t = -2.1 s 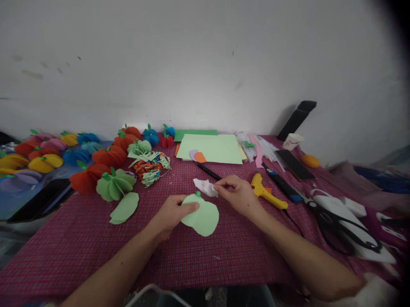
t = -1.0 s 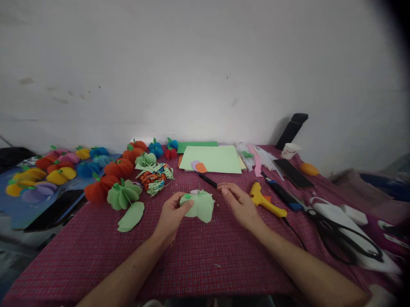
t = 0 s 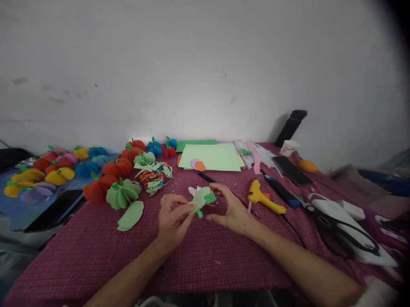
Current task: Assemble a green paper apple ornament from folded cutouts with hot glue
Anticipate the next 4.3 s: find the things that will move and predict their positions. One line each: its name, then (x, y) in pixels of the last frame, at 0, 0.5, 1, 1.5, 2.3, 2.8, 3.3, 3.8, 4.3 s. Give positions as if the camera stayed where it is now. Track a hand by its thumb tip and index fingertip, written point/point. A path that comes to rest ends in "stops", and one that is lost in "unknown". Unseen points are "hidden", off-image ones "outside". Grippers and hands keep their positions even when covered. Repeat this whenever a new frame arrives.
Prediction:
light green paper apple ornament: (202, 200) (208, 208) (208, 192) (210, 186) (213, 186) (223, 181) (223, 173) (222, 173) (226, 170)
crumpled white tissue: (194, 192) (194, 192) (194, 192) (201, 205) (203, 206) (205, 210) (220, 200) (224, 202) (225, 204)
left hand: (192, 210)/(195, 206) (196, 219)/(205, 219) (201, 211)/(190, 184) (204, 206)/(203, 198) (208, 208)/(204, 193) (204, 197)/(205, 197) (209, 197)/(209, 185) (222, 198)/(221, 187) (228, 198)/(228, 199)
right hand: (210, 217)/(211, 186) (215, 208)/(216, 190) (219, 193)/(222, 185) (221, 192)/(220, 186) (224, 193)/(219, 183) (235, 189)/(231, 177) (233, 182)/(233, 176) (233, 182)/(231, 177) (237, 182)/(235, 175)

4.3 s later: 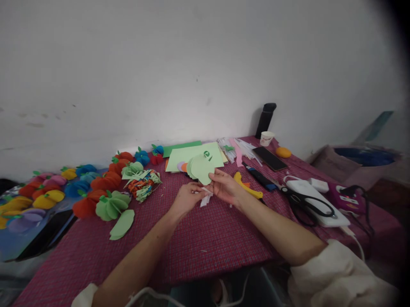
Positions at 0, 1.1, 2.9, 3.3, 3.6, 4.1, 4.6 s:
light green paper apple ornament: (201, 168) (205, 164) (220, 151) (203, 169) (197, 179) (193, 185) (191, 193)
crumpled white tissue: (206, 198) (207, 196) (144, 176) (159, 186) (154, 187) stops
left hand: (207, 192)/(208, 193) (207, 188)/(209, 189) (145, 176)/(141, 177) (164, 186)/(159, 178) (161, 175)/(160, 170) (177, 190)/(177, 180) (183, 190)/(183, 189)
right hand: (210, 176)/(209, 171) (214, 172)/(214, 167) (226, 159)/(228, 155) (213, 173)/(212, 168) (208, 178)/(208, 174) (202, 185)/(204, 182) (200, 190)/(201, 187)

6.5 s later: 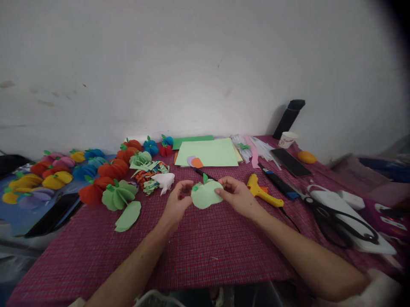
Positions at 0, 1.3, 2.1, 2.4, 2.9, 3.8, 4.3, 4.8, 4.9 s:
light green paper apple ornament: (206, 194) (205, 199) (206, 195) (208, 190) (210, 186) (209, 188) (209, 191) (208, 199) (209, 200)
left hand: (195, 196)/(194, 184) (202, 192)/(200, 194) (199, 190)/(200, 192) (199, 190)/(201, 189) (197, 189)/(202, 188) (195, 188)/(200, 186) (195, 193)/(198, 185) (195, 195)/(199, 193) (196, 196)/(199, 195)
right hand: (216, 191)/(218, 187) (213, 194)/(214, 191) (216, 191)/(217, 187) (218, 187)/(219, 184) (221, 183)/(219, 181) (219, 185)/(218, 182) (217, 187)/(217, 181) (216, 191)/(217, 187) (216, 192)/(217, 187)

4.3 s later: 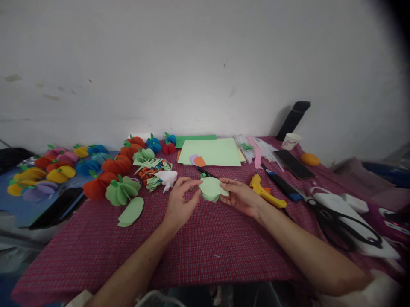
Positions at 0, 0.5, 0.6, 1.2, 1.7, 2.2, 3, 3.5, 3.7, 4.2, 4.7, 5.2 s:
light green paper apple ornament: (213, 189) (212, 197) (212, 198) (213, 193) (212, 190) (204, 187) (209, 193) (210, 194) (208, 195) (208, 192) (209, 191) (214, 191)
left hand: (199, 190)/(203, 182) (199, 193)/(202, 191) (200, 194)/(202, 193) (192, 184)/(192, 179) (203, 190)/(206, 190) (202, 191)/(201, 194) (207, 198)/(207, 191) (206, 201)/(213, 198) (212, 204)/(213, 199) (210, 201)/(212, 200) (205, 198)/(208, 198) (213, 207)/(216, 205)
right hand: (221, 185)/(221, 180) (220, 190)/(220, 185) (220, 190)/(220, 186) (221, 187)/(221, 182) (223, 185)/(223, 179) (217, 190)/(220, 187) (215, 197)/(218, 201) (214, 195)/(217, 200) (215, 195)/(217, 200) (220, 195)/(219, 199) (222, 193)/(220, 196) (224, 188)/(225, 197)

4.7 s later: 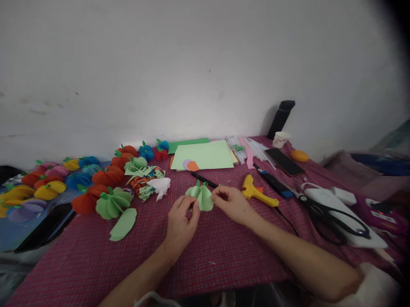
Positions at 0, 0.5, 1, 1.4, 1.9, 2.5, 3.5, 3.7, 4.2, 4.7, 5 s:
left hand: (196, 204)/(199, 204) (205, 213)/(208, 211) (206, 214)/(209, 210) (202, 208)/(205, 206) (193, 199)/(196, 202) (193, 196)/(197, 198) (191, 194)/(193, 197) (192, 195)/(194, 198) (195, 197)/(186, 195) stops

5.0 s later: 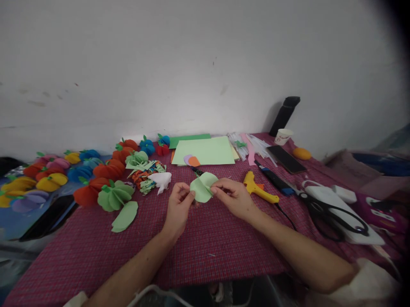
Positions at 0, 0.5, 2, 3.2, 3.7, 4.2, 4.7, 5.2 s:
light green paper apple ornament: (204, 188) (205, 188) (201, 204) (197, 204) (197, 201) (199, 212) (199, 221) (198, 222)
left hand: (196, 192)/(189, 190) (200, 194)/(191, 189) (192, 217)/(195, 214) (188, 208)/(190, 207) (186, 203)/(187, 205) (192, 225)/(193, 226) (193, 237)/(195, 234) (193, 240)/(194, 234)
right hand: (214, 190)/(210, 193) (212, 195)/(208, 194) (209, 211)/(200, 193) (202, 211)/(198, 194) (204, 207)/(198, 193) (209, 203)/(198, 202) (213, 221)/(201, 213) (208, 221)/(200, 214)

